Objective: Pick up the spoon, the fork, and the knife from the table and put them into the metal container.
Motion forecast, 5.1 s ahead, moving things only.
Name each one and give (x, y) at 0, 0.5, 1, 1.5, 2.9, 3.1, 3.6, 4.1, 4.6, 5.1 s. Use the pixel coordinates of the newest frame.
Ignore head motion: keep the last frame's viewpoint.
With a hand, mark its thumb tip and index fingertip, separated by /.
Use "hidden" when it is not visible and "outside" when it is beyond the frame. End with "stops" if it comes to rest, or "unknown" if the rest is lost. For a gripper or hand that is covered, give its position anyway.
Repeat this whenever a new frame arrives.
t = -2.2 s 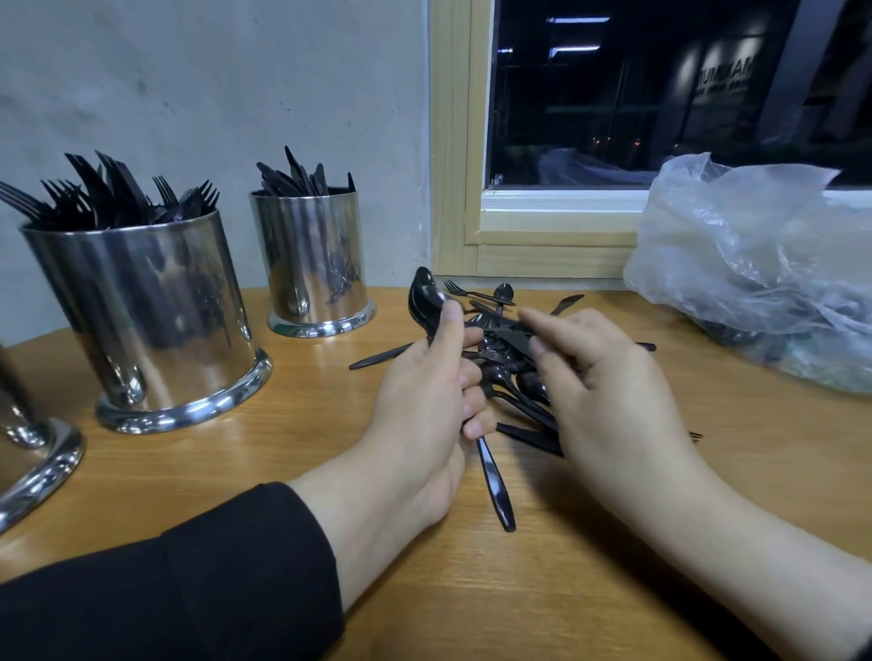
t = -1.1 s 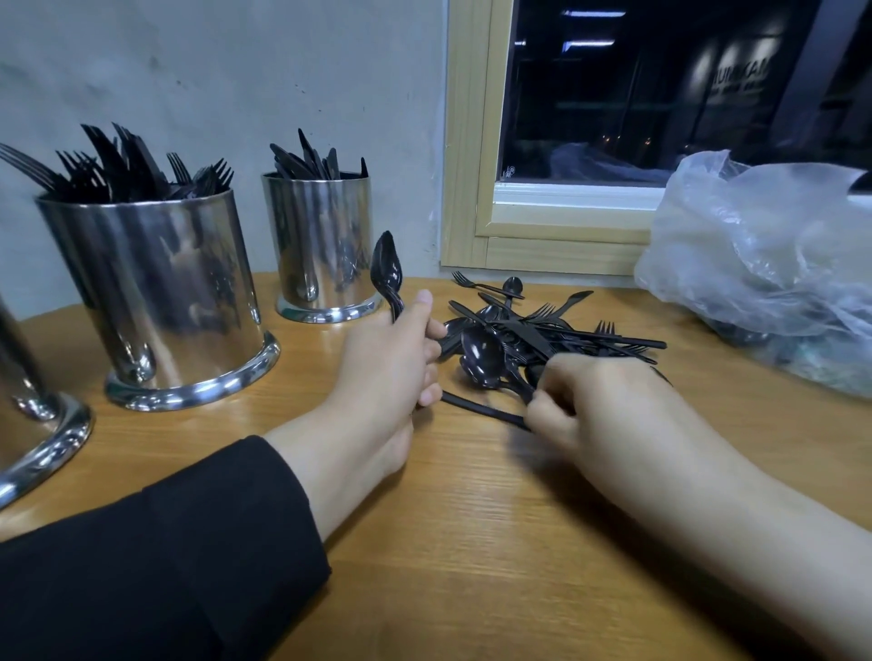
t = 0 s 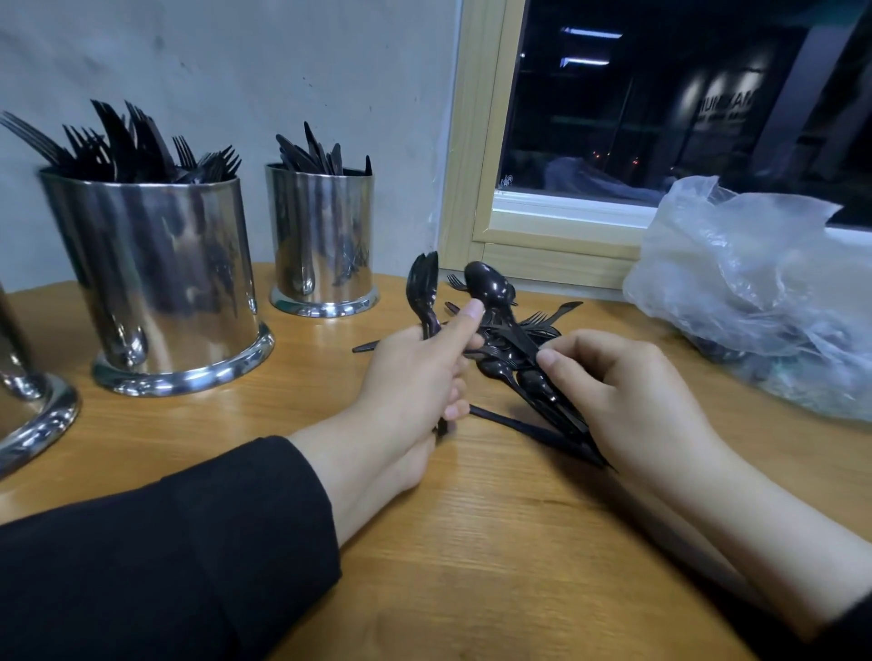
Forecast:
bunch of black plastic spoons: (426, 303) (456, 300) (463, 297) (464, 303) (429, 280) (388, 270) (416, 305) (391, 297) (417, 312) (383, 290)
black plastic spoon: (515, 330) (484, 343) (483, 317) (481, 309) hidden hidden hidden hidden hidden hidden
black plastic spoon: hidden hidden (559, 414) (559, 414) (559, 414) (559, 414) (539, 426) (516, 367) (438, 327) (384, 298)
left hand: (482, 302)/(474, 343) (506, 315)/(519, 335) (489, 319)/(510, 348) (500, 318)/(494, 351) (464, 286)/(466, 329) (421, 273)/(421, 318) (459, 329)/(434, 356) (444, 316)/(440, 336) (465, 324)/(480, 342) (431, 317)/(438, 327)
right hand: (541, 351)/(540, 375) (490, 393)/(500, 407) (553, 332)/(563, 359) (551, 414)/(572, 418) (526, 388)/(545, 407) (515, 419)/(538, 413) (532, 427)/(549, 433) (526, 382)/(530, 383) (454, 346)/(454, 359) (492, 388)/(504, 384)

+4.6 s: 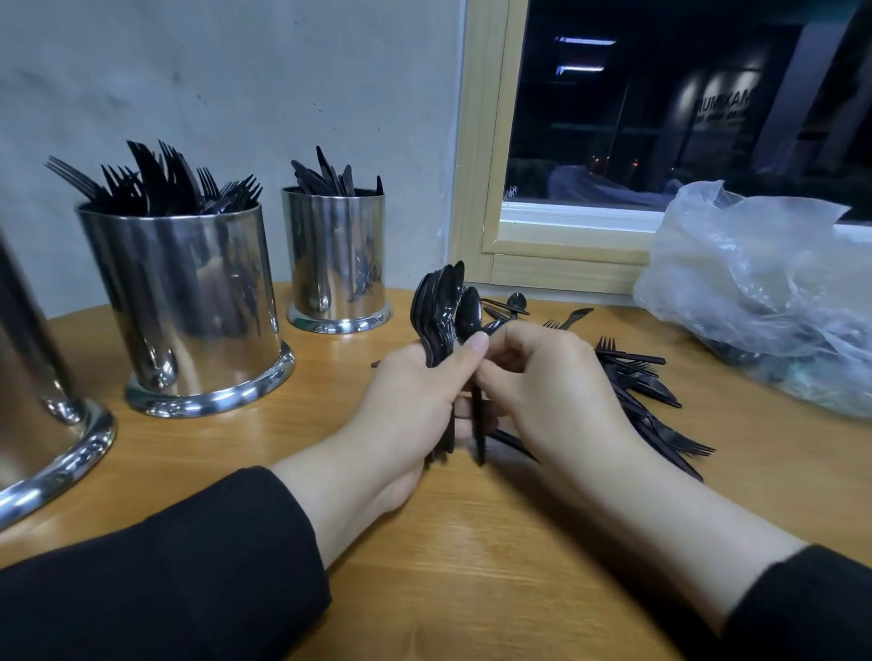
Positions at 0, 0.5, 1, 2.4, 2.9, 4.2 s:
bunch of black plastic spoons: (437, 327) (403, 307) (405, 307) (434, 314) (434, 306) (428, 316)
black plastic spoon: (473, 348) (417, 320) (414, 312) hidden hidden hidden
small black plastic spoon: (545, 409) (509, 388) (508, 397) hidden hidden hidden
black plastic knife: (515, 442) (515, 442) (515, 442) (519, 448) (538, 357) (481, 306)
left hand: (485, 338)/(499, 354) (451, 332)/(457, 341) (447, 323)/(451, 342) (468, 335)/(449, 376) (458, 324)/(458, 346) (471, 335)/(477, 350)
right hand: (474, 359)/(475, 372) (510, 399)/(522, 394) (508, 404)/(525, 396) (539, 467)/(562, 456) (567, 374)/(583, 388) (569, 387)/(581, 383)

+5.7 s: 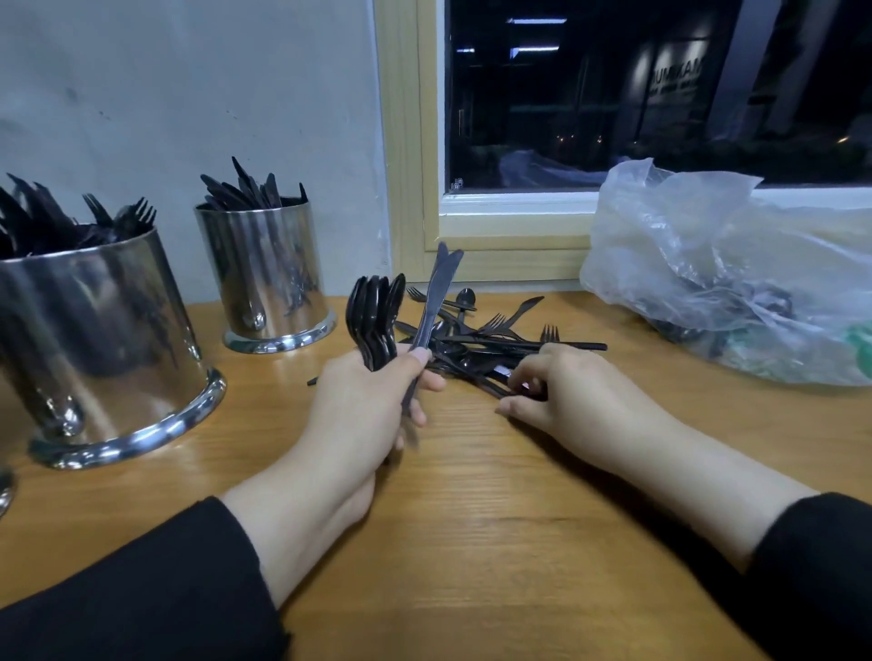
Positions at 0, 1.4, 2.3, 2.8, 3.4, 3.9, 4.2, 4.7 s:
bunch of black plastic spoons: (375, 330) (396, 333) (390, 331) (426, 346) (397, 332) stops
bunch of black plastic knives: (432, 311) (452, 323) (448, 317) (484, 340) (453, 324) stops
black plastic knife: hidden (523, 388) (496, 327) (484, 342) hidden hidden hidden hidden
left hand: (420, 351)/(426, 353) (436, 357)/(446, 355) (434, 354)/(444, 353) (473, 372)/(486, 377) (443, 354)/(444, 345) stops
right hand: (495, 405)/(512, 399) (519, 398)/(540, 395) (493, 349)/(501, 381) (477, 367)/(484, 396) (518, 399)/(534, 395) (521, 403)/(547, 403) (521, 410)/(549, 403) (521, 411)/(544, 408)

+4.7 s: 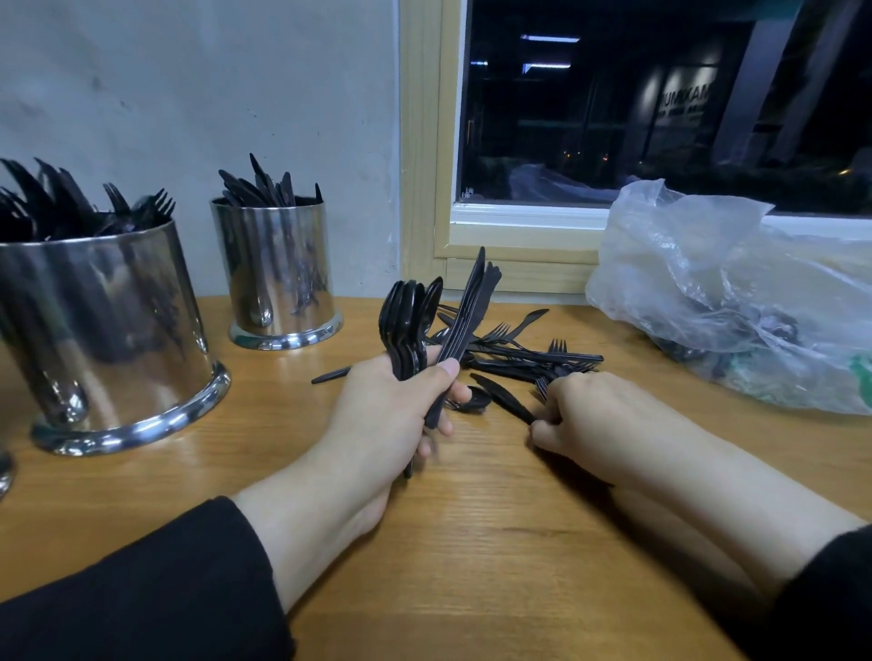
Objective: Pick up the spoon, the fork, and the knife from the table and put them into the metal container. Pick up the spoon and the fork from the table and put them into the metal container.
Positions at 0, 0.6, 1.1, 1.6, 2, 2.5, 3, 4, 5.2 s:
bunch of black plastic spoons: (407, 334) (410, 335) (424, 343) (422, 338) (454, 356) (396, 309) (157, 209) (160, 174) outside
bunch of black plastic knives: (462, 327) (462, 332) (472, 342) (476, 334) (543, 339) (493, 292) (319, 103) (271, 189) (271, 189)
pair of black plastic knives: (527, 416) (519, 344) (485, 337) (480, 328) hidden hidden hidden hidden hidden
left hand: (450, 360)/(456, 353) (450, 362)/(462, 368) (469, 366)/(490, 365) (465, 371)/(480, 361) (494, 393)/(499, 388) (441, 339)/(446, 349) (235, 225)/(237, 252) (270, 229)/(270, 254) outside
right hand: (525, 421)/(548, 420) (521, 348)/(535, 378) (492, 347)/(476, 367) (492, 338)/(470, 378) (536, 297)/(539, 349) (491, 213)/(501, 289) (305, 30)/(330, 83) (71, 144)/(129, 166) outside

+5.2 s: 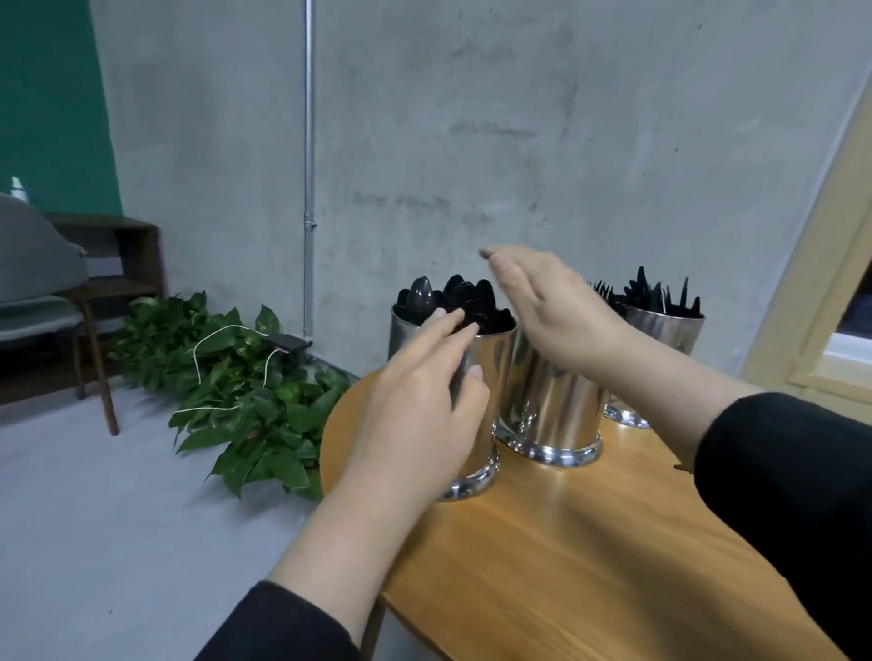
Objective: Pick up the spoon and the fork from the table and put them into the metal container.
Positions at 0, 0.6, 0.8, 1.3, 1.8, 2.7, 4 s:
black plastic fork: hidden (834, 532) (834, 532) (867, 550) outside outside outside
left hand: (470, 360)/(472, 317) (830, 501)/(811, 459) (827, 510)/(798, 460) (866, 540)/(861, 510) (858, 546)/(857, 539) outside outside
right hand: (495, 258)/(488, 284) outside outside outside outside outside outside

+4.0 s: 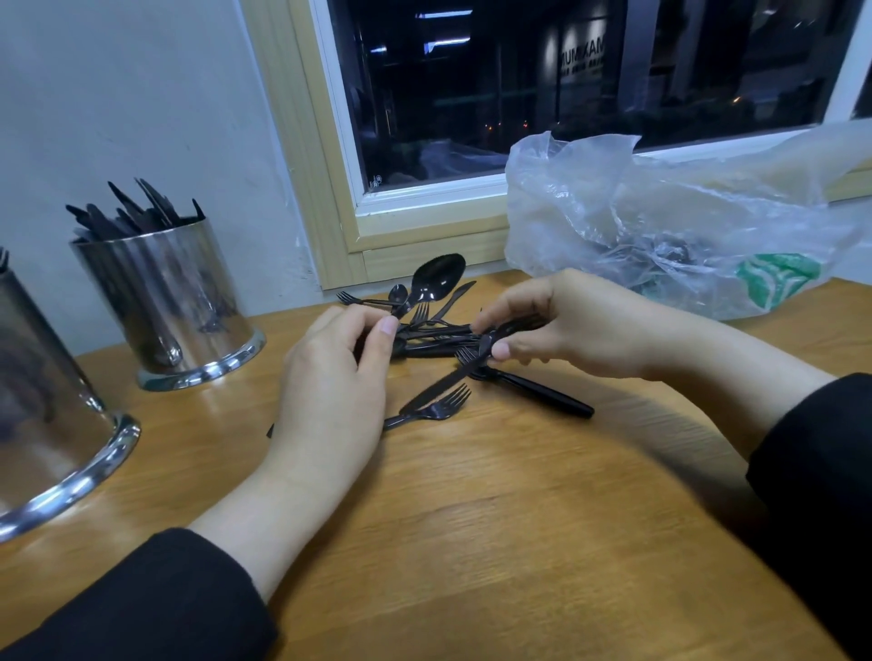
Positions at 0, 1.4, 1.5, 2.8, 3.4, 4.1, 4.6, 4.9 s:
large black plastic spoon: (413, 300) (335, 308) (333, 297) (410, 314) (405, 311) (339, 295) (391, 315) (394, 313)
black plastic fork: (413, 414) (413, 414) (413, 414) (413, 414) (413, 414) (373, 399) (396, 358) (399, 361)
black plastic fork: (520, 384) (497, 382) (500, 364) (420, 338) (425, 348) (363, 319) (406, 340) (424, 376)
black plastic fork: (470, 365) (347, 318) (347, 316) (418, 341) (423, 353) (360, 323) (404, 343) (423, 381)
left hand: (382, 320)/(397, 338) (341, 326)/(364, 348) (343, 325)/(363, 351) (403, 340)/(433, 362) (406, 345)/(421, 384) (336, 329)/(349, 367) (396, 346)/(406, 378) (403, 343)/(418, 368)
right hand: (495, 350)/(477, 335) (494, 396)/(516, 388) (483, 369)/(506, 370) (445, 299)/(450, 291) (455, 299)/(456, 324) (439, 350)/(435, 353) (445, 311)/(452, 290) (450, 318)/(449, 342)

